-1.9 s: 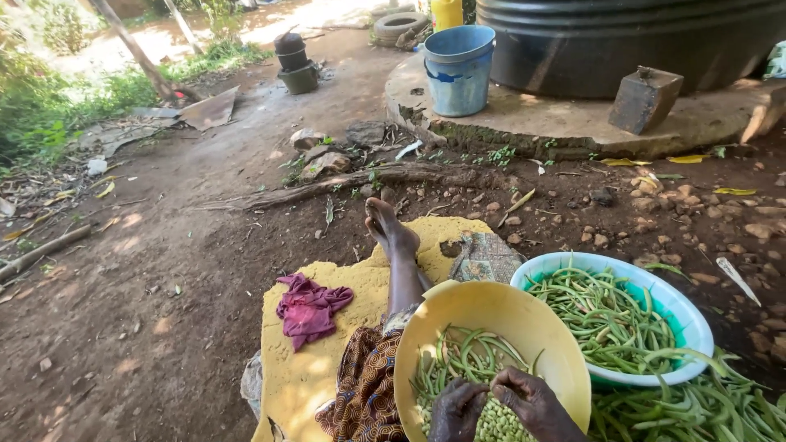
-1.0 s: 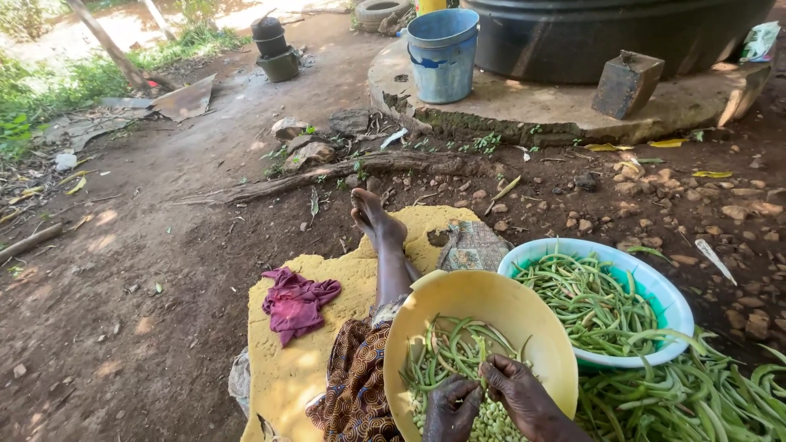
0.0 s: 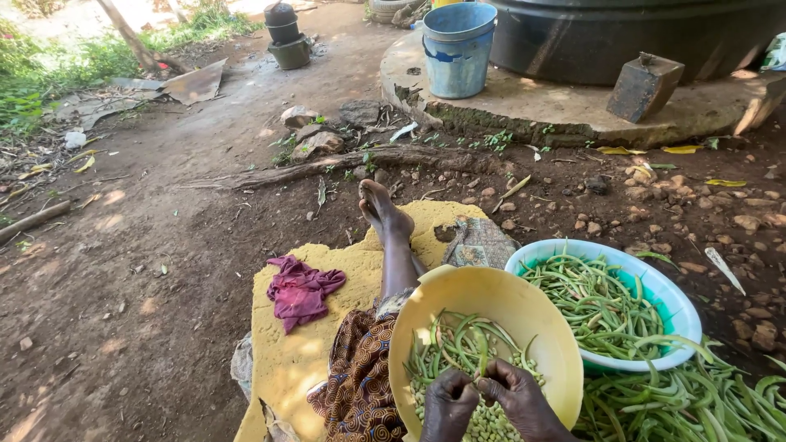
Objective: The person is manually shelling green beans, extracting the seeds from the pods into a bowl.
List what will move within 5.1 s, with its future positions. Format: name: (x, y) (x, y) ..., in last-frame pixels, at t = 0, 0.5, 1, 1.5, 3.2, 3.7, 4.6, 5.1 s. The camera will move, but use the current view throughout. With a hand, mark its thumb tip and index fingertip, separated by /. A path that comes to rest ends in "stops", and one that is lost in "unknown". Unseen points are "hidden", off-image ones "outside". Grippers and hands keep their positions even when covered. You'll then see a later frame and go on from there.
green bean pod: (481, 365) (488, 360) (558, 356) (560, 384) hidden hidden hidden hidden
left hand: (471, 387)/(468, 399) (470, 385)/(473, 386) (451, 369)/(456, 373) (484, 400)/(486, 368) (476, 381)/(475, 381) (468, 373)/(465, 376) (485, 384)/(491, 382) (474, 387)/(475, 396)
right hand: (476, 379)/(485, 387) (485, 375)/(496, 380) (534, 382)/(539, 370) (516, 395)/(551, 398) unknown

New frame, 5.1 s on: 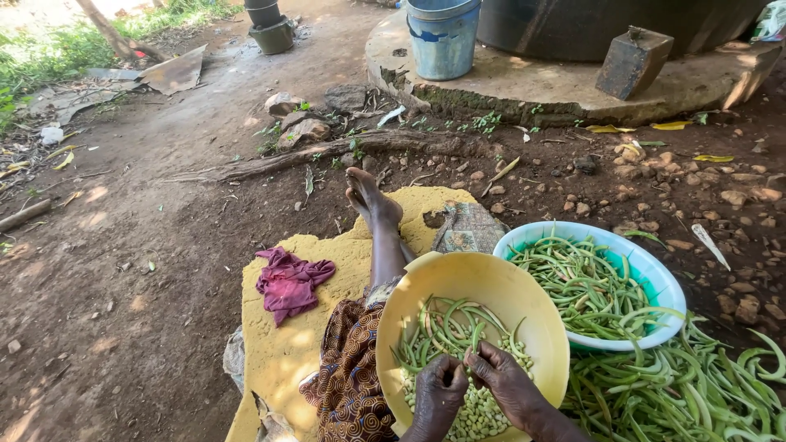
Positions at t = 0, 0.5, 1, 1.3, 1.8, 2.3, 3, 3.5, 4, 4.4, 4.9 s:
green bean pod: (474, 346) (472, 342) (455, 347) (470, 346) (485, 348) (472, 357) (469, 355) (473, 355) (469, 360) (464, 361) (478, 361)
left hand: (460, 370)/(462, 380) (457, 364)/(460, 368) (461, 366)/(457, 373) (464, 367)/(467, 371) (457, 376)/(470, 361) (467, 369)/(472, 369) (455, 369)/(456, 375) (466, 362)/(470, 362) (459, 367)/(462, 371) (452, 359)/(455, 371) (468, 365)/(469, 373)
right hand: (465, 357)/(462, 359) (469, 357)/(459, 348) (459, 374)/(455, 346) (476, 350)/(469, 346) (484, 346)/(486, 349) (472, 356)/(471, 361) (469, 360)/(464, 364) (475, 354)/(473, 352) (473, 357)/(467, 358) (469, 360)/(462, 353) (491, 344)/(481, 350)

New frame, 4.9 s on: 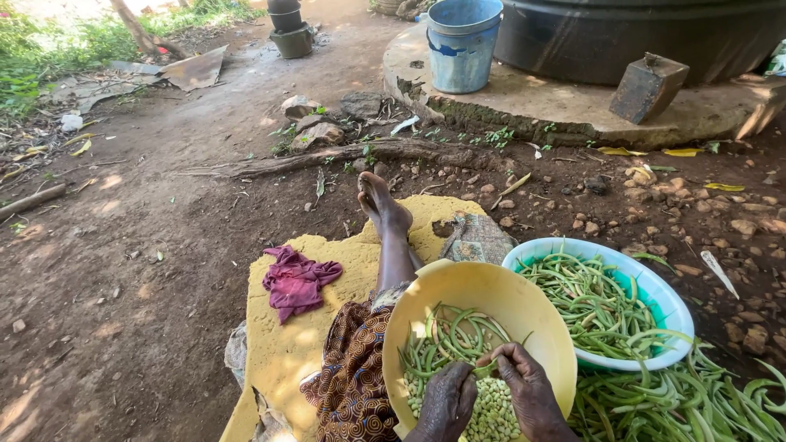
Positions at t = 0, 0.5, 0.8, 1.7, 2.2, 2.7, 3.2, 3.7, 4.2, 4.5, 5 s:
green bean pod: (484, 370) (510, 380) (575, 375) hidden hidden hidden hidden hidden hidden hidden hidden
green bean pod: hidden hidden hidden hidden (486, 325) (489, 355) (480, 352) (467, 339) (463, 346) (461, 347) (471, 349)
left hand: (473, 372)/(474, 380) (490, 394)/(494, 388) (484, 380)/(495, 375) (475, 391)/(480, 382) (471, 370)/(473, 362) (479, 376)/(482, 377) (463, 379)/(464, 386) (467, 368)/(465, 376) (466, 369)/(470, 372) (458, 370)/(459, 371) (458, 375)/(457, 384)
right hand: (497, 353)/(487, 359) (522, 361)/(512, 369) (588, 367)/(574, 357) (487, 337)/(477, 311) (490, 341)/(495, 342) (479, 357)/(486, 359) (468, 365)/(470, 370) (470, 366)/(467, 352) (469, 377)/(466, 354) (469, 368)/(461, 349) (470, 363)/(468, 358)

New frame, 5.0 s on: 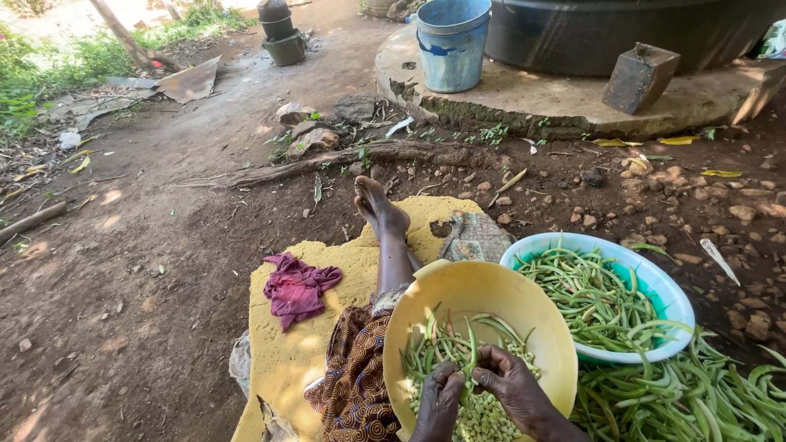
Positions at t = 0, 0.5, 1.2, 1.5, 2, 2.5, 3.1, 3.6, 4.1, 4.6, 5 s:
green bean pod: (472, 354) (471, 370) (484, 344) (467, 372) (471, 373) (465, 370) (462, 372) (477, 379) hidden hidden hidden
left hand: (460, 380)/(459, 390) (477, 372)/(467, 383) (460, 376)/(469, 368) (459, 362)/(454, 381) (469, 368)/(461, 380) (464, 373)/(468, 361) (455, 367)/(468, 373) (459, 392)/(468, 381) (457, 368)/(467, 374) (460, 368)/(468, 382) (479, 380)/(484, 379)
right hand: (472, 368)/(469, 363) (473, 369)/(473, 371) (489, 355)/(485, 358) (468, 380)/(468, 379) (468, 374)/(477, 382) (468, 375)/(469, 381) (464, 387)/(473, 391) (474, 376)/(483, 383) (666, 347)/(651, 306) (488, 364)/(486, 363) (490, 349)/(490, 355)

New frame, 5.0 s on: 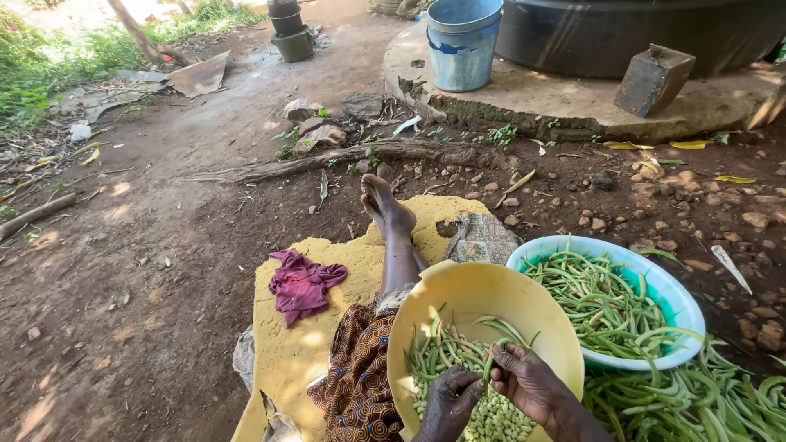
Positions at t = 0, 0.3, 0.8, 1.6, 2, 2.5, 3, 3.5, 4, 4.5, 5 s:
green bean pod: (490, 362) (490, 366) (485, 357) (488, 352) (482, 358) (508, 369) (500, 353) (489, 362) (481, 367) (484, 368) (482, 362)
left hand: (484, 380)/(488, 378) (474, 391)/(480, 398) (473, 381)/(466, 397) (481, 373)/(476, 384) (469, 388)/(471, 387) (475, 371)/(473, 362) (473, 374)/(468, 361) (479, 383)/(484, 389) (470, 378)/(469, 387) (482, 373)/(462, 389) (476, 384)/(480, 382)
right hand: (494, 349)/(494, 354) (490, 355)/(498, 362) (472, 369)/(477, 375) (482, 368)/(480, 368) (476, 371)/(475, 377) (483, 369)/(487, 374) (487, 362)/(491, 369) (479, 370)/(485, 381) (479, 374)/(470, 372) (480, 375)/(474, 379) (483, 369)/(475, 372)

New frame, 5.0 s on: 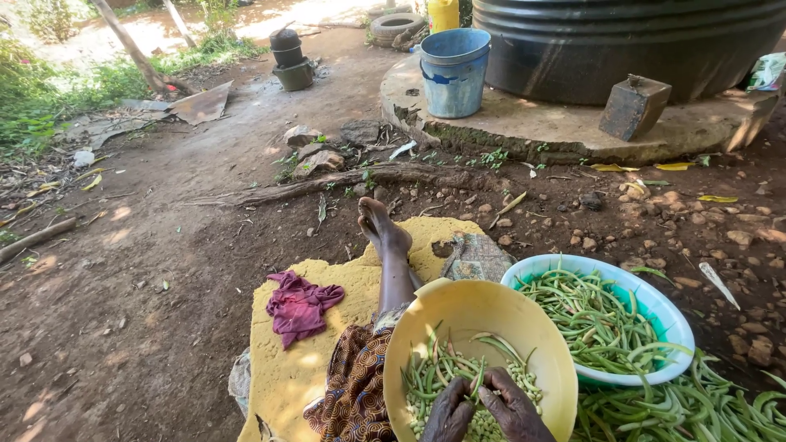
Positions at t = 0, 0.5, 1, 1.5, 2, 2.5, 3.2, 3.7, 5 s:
green bean pod: (479, 378) (485, 375) (477, 390) (476, 395) hidden hidden hidden hidden hidden
green bean pod: hidden (495, 342) (495, 342) (495, 342) (495, 342) (486, 337) (481, 350) (487, 367) (479, 375)
left hand: (473, 401)/(477, 399) (458, 400)/(468, 397) (479, 390)/(468, 402) (481, 397)/(473, 396) (452, 376)/(458, 387) (444, 371)/(459, 382) (473, 386)/(478, 381) (477, 388)/(473, 394) (475, 394)/(474, 405)
right hand: (480, 385)/(472, 389) (490, 377)/(477, 388) (480, 390)/(481, 403) (473, 392)/(481, 403) (587, 369)/(602, 353) (505, 352)/(493, 333) (478, 370)/(473, 365) (477, 371)/(472, 359) (474, 380)/(465, 374)

